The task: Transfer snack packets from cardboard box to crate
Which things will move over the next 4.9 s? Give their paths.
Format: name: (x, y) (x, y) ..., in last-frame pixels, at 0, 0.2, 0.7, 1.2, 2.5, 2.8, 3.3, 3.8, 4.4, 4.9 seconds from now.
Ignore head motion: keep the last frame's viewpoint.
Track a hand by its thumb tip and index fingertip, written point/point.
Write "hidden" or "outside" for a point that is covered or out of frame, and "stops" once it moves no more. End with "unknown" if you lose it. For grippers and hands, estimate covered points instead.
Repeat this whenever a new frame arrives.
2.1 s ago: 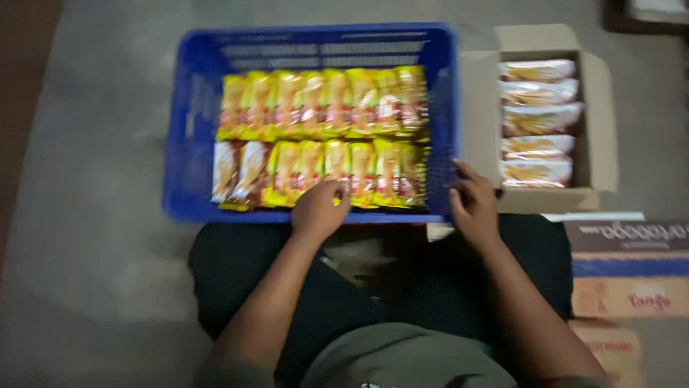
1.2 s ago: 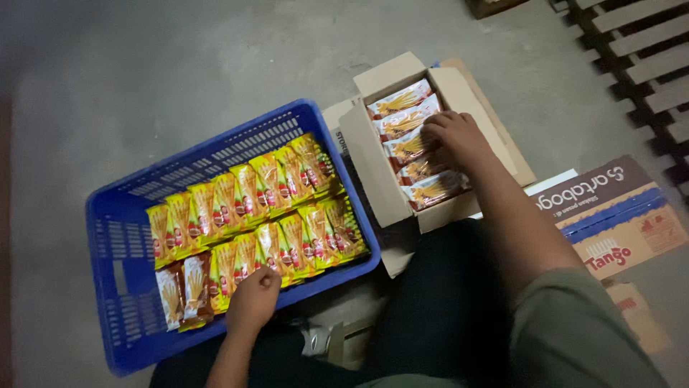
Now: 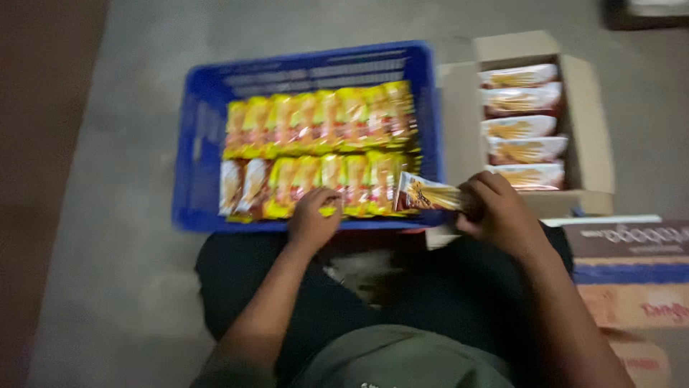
white and brown snack packet: (436, 195) (374, 224) (327, 234) (270, 174) (280, 176) (283, 174) (275, 176) (281, 181) stops
open cardboard box: (524, 124) (524, 124) (524, 124) (524, 124) (524, 124) (524, 124) (524, 124) (524, 124) (532, 119) (523, 147)
left hand: (343, 208)/(340, 197) (361, 246)/(354, 214) (329, 247)/(326, 223) (280, 186)/(263, 178) (281, 191)/(281, 166) (286, 190)/(286, 162) (277, 194)/(285, 172) (319, 203)/(319, 206) (326, 206)/(324, 208) (330, 209)/(329, 208)
right hand: (461, 219)/(464, 190) (417, 236)/(415, 212) (354, 237)/(336, 213) (413, 198)/(407, 183) (420, 196)/(419, 185) (418, 195)/(415, 185) (416, 193)/(413, 186) (430, 186)/(426, 174) (523, 191)/(516, 193) (495, 217)/(495, 217)

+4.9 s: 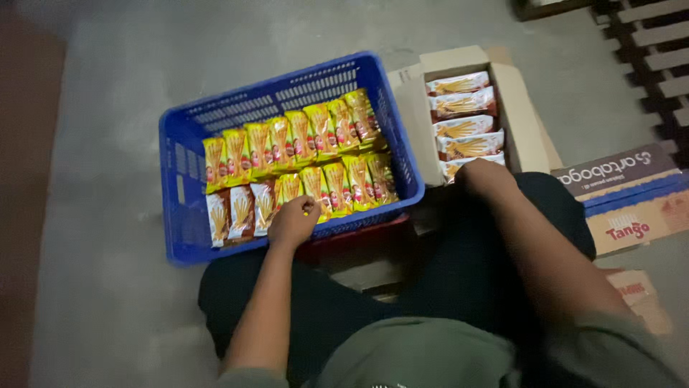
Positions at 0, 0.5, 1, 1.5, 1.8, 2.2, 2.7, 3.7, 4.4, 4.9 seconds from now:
white and brown snack packet: (463, 103) (463, 103) (463, 103) (455, 102) (467, 81) (424, 142) (355, 205) (284, 193) (287, 198) (287, 202)
left hand: (319, 206)/(317, 208) (323, 200)/(320, 203) (322, 196)/(322, 201) (319, 200)/(322, 207) (321, 198)/(323, 201) (326, 201)/(326, 195) (351, 224)/(346, 198) (281, 211)/(279, 209) (288, 207)/(273, 196) (285, 214)/(267, 192)
right hand: (461, 183)/(461, 184) (459, 172)/(454, 164) (481, 107)/(471, 88) (479, 111)/(467, 93) (483, 103)/(487, 82) (451, 157)/(447, 135) (379, 208)/(370, 194) (395, 190)/(389, 181) (397, 189)/(394, 178) (392, 188)/(389, 181)

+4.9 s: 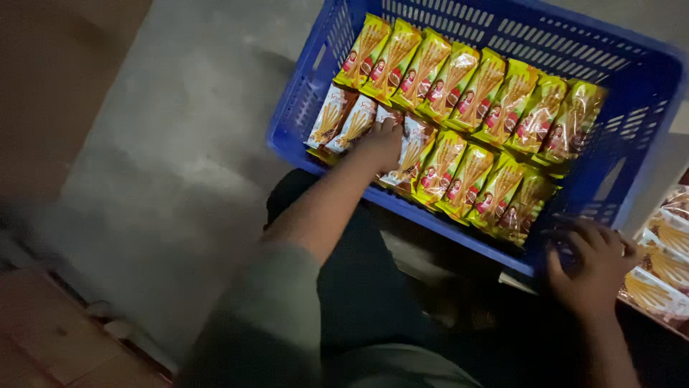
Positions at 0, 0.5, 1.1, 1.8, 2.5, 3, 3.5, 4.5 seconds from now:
white and brown snack packet: outside outside outside outside outside outside outside (508, 222)
left hand: (399, 166)/(397, 127) (403, 179)/(418, 125) (403, 182)/(421, 129) (441, 198)/(439, 181) (447, 199)/(443, 192) (434, 191)/(436, 198) (435, 193)/(440, 197) (483, 223)/(494, 204)
right hand: (551, 248)/(554, 237) (553, 251)/(550, 238) (553, 247)/(549, 237) (549, 243)/(548, 232) outside outside outside (538, 267)/(548, 237)

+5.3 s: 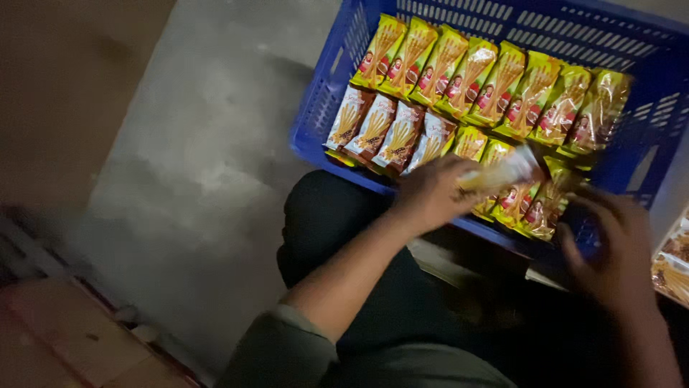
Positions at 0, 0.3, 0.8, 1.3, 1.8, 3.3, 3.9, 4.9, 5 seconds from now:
white and brown snack packet: (498, 174) (465, 138) (458, 155) (461, 162) (456, 159) (451, 152) stops
left hand: (480, 197)/(481, 173) (467, 164)/(450, 156) (474, 182)/(447, 172) (464, 162)/(453, 141) (441, 173)/(474, 131) (504, 212)/(500, 206) (517, 229)/(506, 228) (514, 208)/(515, 211) (516, 208)/(515, 210)
right hand: (560, 228)/(570, 199) (572, 229)/(577, 214) (575, 226)/(575, 218) (579, 225)/(581, 218) (577, 226)/(579, 219) (594, 229)/(600, 224) outside outside outside

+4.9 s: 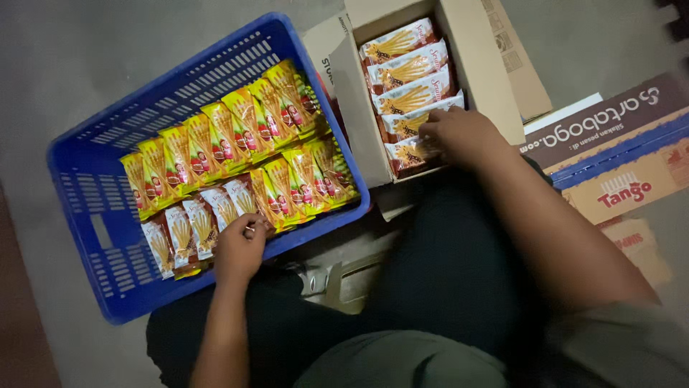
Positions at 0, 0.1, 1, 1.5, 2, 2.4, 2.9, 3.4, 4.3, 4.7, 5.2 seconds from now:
white and brown snack packet: (418, 152) (417, 152) (377, 149) (276, 242) (242, 250) (214, 214) (254, 195) (263, 188) (258, 197) (261, 210) (260, 206)
left hand: (259, 224)/(266, 222) (259, 223)/(266, 221) (254, 225)/(257, 221) (270, 272)/(249, 247) (243, 280)/(232, 272) (226, 224)/(218, 232) (261, 207)/(261, 203) (278, 206)/(276, 204) (271, 224)/(267, 218) (243, 217)/(245, 206) (250, 206)/(247, 193)
right hand: (444, 156)/(426, 134) (444, 156)/(428, 134) (407, 171)/(401, 140) (334, 238)/(302, 216) (285, 255)/(261, 240) (333, 206)/(318, 182) (338, 203)/(327, 185) (338, 203)/(328, 190) (334, 204)/(323, 188) (336, 204)/(331, 191) (338, 205)/(324, 192)

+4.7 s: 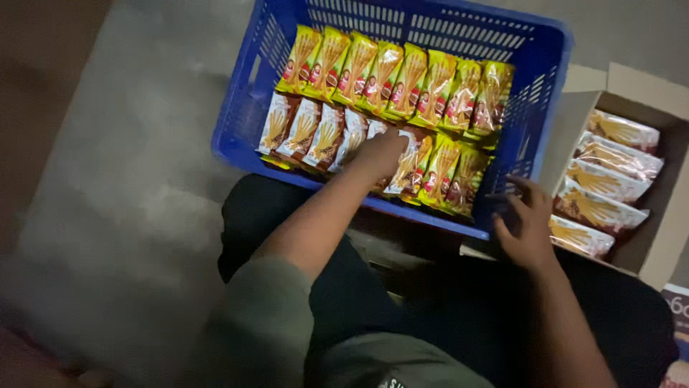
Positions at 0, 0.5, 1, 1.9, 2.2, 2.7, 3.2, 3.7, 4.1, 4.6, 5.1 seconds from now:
left hand: (390, 156)/(396, 148) (395, 151)/(403, 139) (404, 180)/(409, 161) (396, 158)/(400, 147) (391, 161)/(402, 154) (392, 166)/(407, 159) (401, 160)/(402, 157) (414, 181)/(412, 179) (422, 180)/(418, 181) (426, 178)/(421, 181) (424, 174)/(420, 178)
right hand: (491, 211)/(498, 199) (492, 214)/(491, 195) (493, 214)/(496, 197) (493, 215)/(493, 195) (492, 214)/(490, 193) (492, 211)/(488, 192) (494, 213)/(492, 195) (503, 211)/(505, 192) (587, 216)/(595, 203) (615, 221)/(616, 197) (615, 223)/(630, 197)

